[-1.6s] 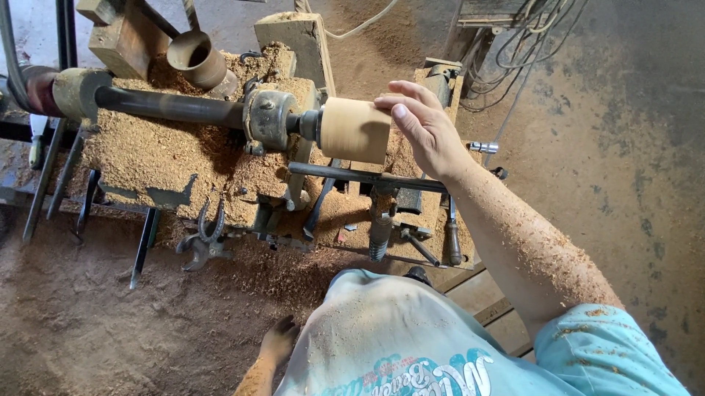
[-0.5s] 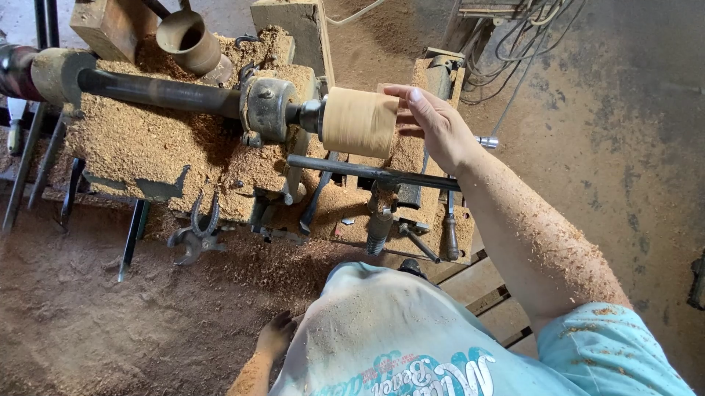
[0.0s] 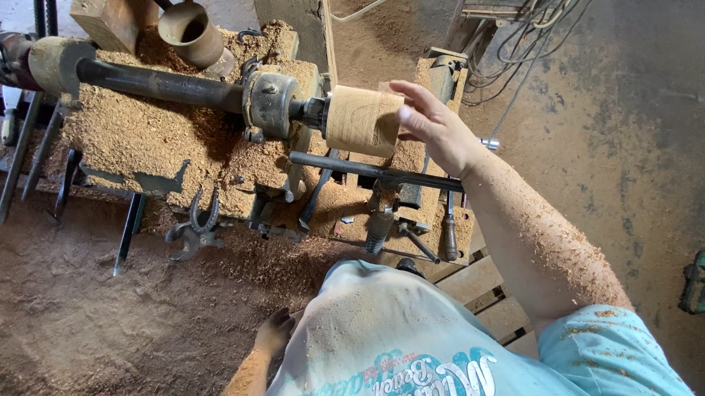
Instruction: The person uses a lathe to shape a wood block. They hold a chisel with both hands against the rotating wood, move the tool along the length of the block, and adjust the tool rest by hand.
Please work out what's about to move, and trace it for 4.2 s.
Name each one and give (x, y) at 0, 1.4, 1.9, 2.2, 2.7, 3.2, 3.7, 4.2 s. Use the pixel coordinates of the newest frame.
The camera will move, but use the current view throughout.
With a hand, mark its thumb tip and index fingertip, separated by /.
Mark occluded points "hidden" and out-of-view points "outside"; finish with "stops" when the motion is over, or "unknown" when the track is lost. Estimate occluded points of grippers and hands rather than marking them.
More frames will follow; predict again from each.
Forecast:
left hand: (294, 318)/(291, 309) (294, 318)/(289, 308) (294, 316)/(293, 306) (295, 315)/(295, 307) (295, 319)/(293, 310) (283, 318)/(281, 309) (263, 344)/(274, 332) (284, 334)/(287, 325)
right hand: (399, 110)/(390, 86) (391, 151)/(390, 90) (408, 105)/(387, 111) (407, 104)/(390, 101) (388, 114)/(376, 108) (388, 118)/(382, 100) (422, 77)/(408, 83) (476, 122)/(466, 113)

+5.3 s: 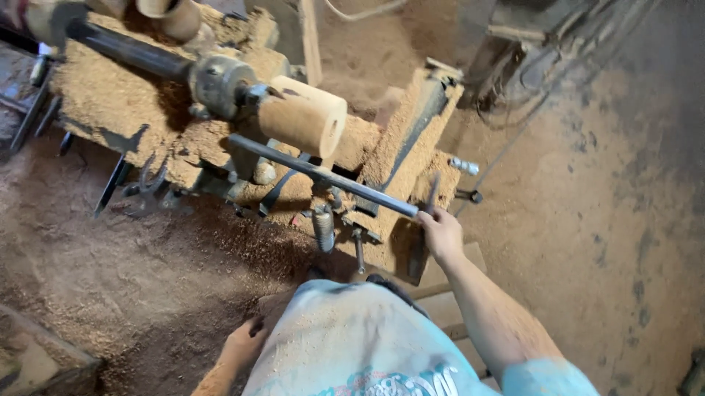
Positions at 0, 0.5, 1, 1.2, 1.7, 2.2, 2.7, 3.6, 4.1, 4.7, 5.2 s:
wood-handled turning chisel: (426, 223) (412, 225) (295, 233) (290, 239) (283, 236) (282, 238) stops
left hand: (267, 330)/(262, 317) (301, 273)/(316, 257) (282, 284)/(290, 267) (277, 271)/(288, 260) (271, 262)/(279, 272) (273, 260)/(279, 276) (275, 262)/(280, 277) (275, 263)/(281, 276) (276, 262)/(281, 277) stops
right hand: (419, 216)/(422, 225) (421, 207)/(417, 204) (331, 112)/(330, 127) (321, 94)/(332, 99) (323, 98)/(320, 103) (311, 120)/(320, 97) (316, 122)/(326, 96) (316, 124)/(325, 97) (333, 96)/(329, 92) (333, 95)/(326, 103) (332, 97)/(327, 102)

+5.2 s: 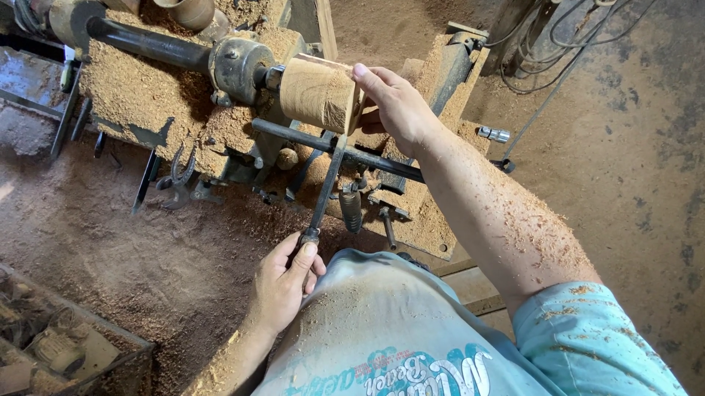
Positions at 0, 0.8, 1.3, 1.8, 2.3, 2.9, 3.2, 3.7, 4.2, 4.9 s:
wood-handled turning chisel: (315, 222) (315, 221) (315, 221) (316, 220) (317, 219) (315, 220) (314, 222) (310, 234) (297, 270) (370, 177)
left hand: (312, 243)/(316, 261) (312, 243)/(319, 254) (313, 243)/(319, 256) (314, 243)/(320, 256) (315, 241)/(320, 260) (314, 242)/(319, 261) (312, 244)/(318, 263) (307, 259)/(318, 272) (288, 297)/(296, 269) (248, 258)/(271, 242)
right hand: (356, 66)/(349, 74) (349, 74)/(345, 76) (346, 85)/(348, 73) (339, 99)/(347, 69) (348, 79)/(348, 69) (336, 125)/(344, 74) (355, 76)/(348, 67) (355, 70)/(352, 75) (355, 69)/(349, 65) (371, 168)/(360, 182)

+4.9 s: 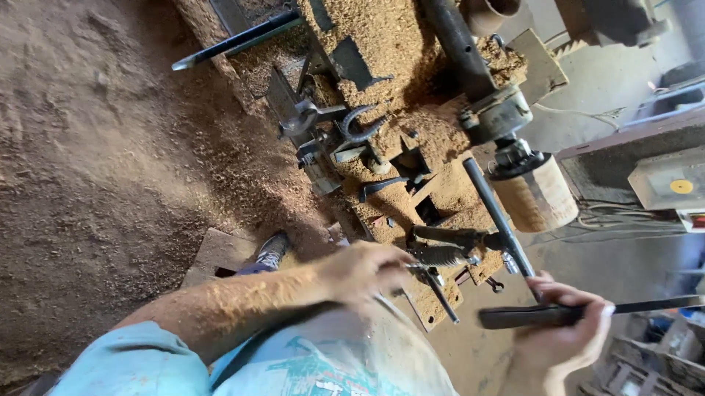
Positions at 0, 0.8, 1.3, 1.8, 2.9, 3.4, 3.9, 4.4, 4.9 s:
wood-handled turning chisel: (589, 312) (581, 279) (592, 274) (588, 284) (467, 307) (461, 270) (463, 265) stops
left hand: (405, 278)/(412, 268) (325, 190)/(328, 192) (324, 169)/(326, 171) (323, 201)/(318, 199) (430, 327)/(423, 302) (452, 295)/(448, 263) (463, 295)/(466, 259) stops
right hand: (601, 311)/(564, 302) (580, 273)/(561, 275) (590, 270)/(562, 269) (600, 279)/(565, 279) (533, 329)/(515, 318) (459, 260)/(477, 256) (464, 253)/(473, 249) stops

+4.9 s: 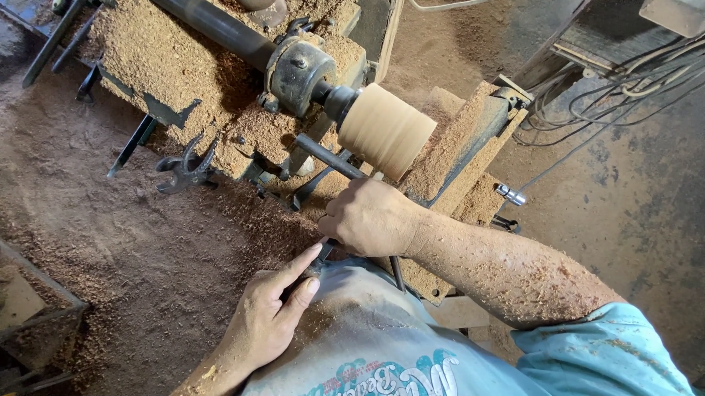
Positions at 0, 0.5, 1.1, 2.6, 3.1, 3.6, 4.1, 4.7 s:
right hand: (337, 235)/(341, 230) (337, 236)/(343, 230) (343, 235)/(348, 234) (352, 235)/(357, 234) (352, 235)/(356, 232) (346, 234)/(349, 229) (336, 228)/(346, 231) (317, 237)/(343, 229)

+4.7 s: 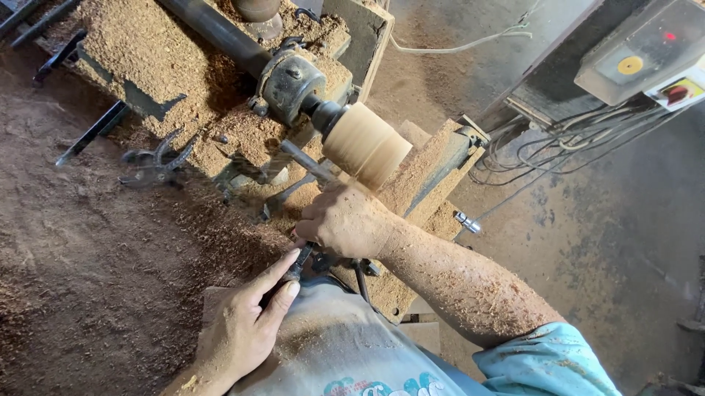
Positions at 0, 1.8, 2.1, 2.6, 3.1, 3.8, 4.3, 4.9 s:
right hand: (293, 239)/(318, 234) (345, 209)/(350, 212) (316, 230)/(321, 235) (319, 232)/(324, 236) (323, 238)/(326, 238) stops

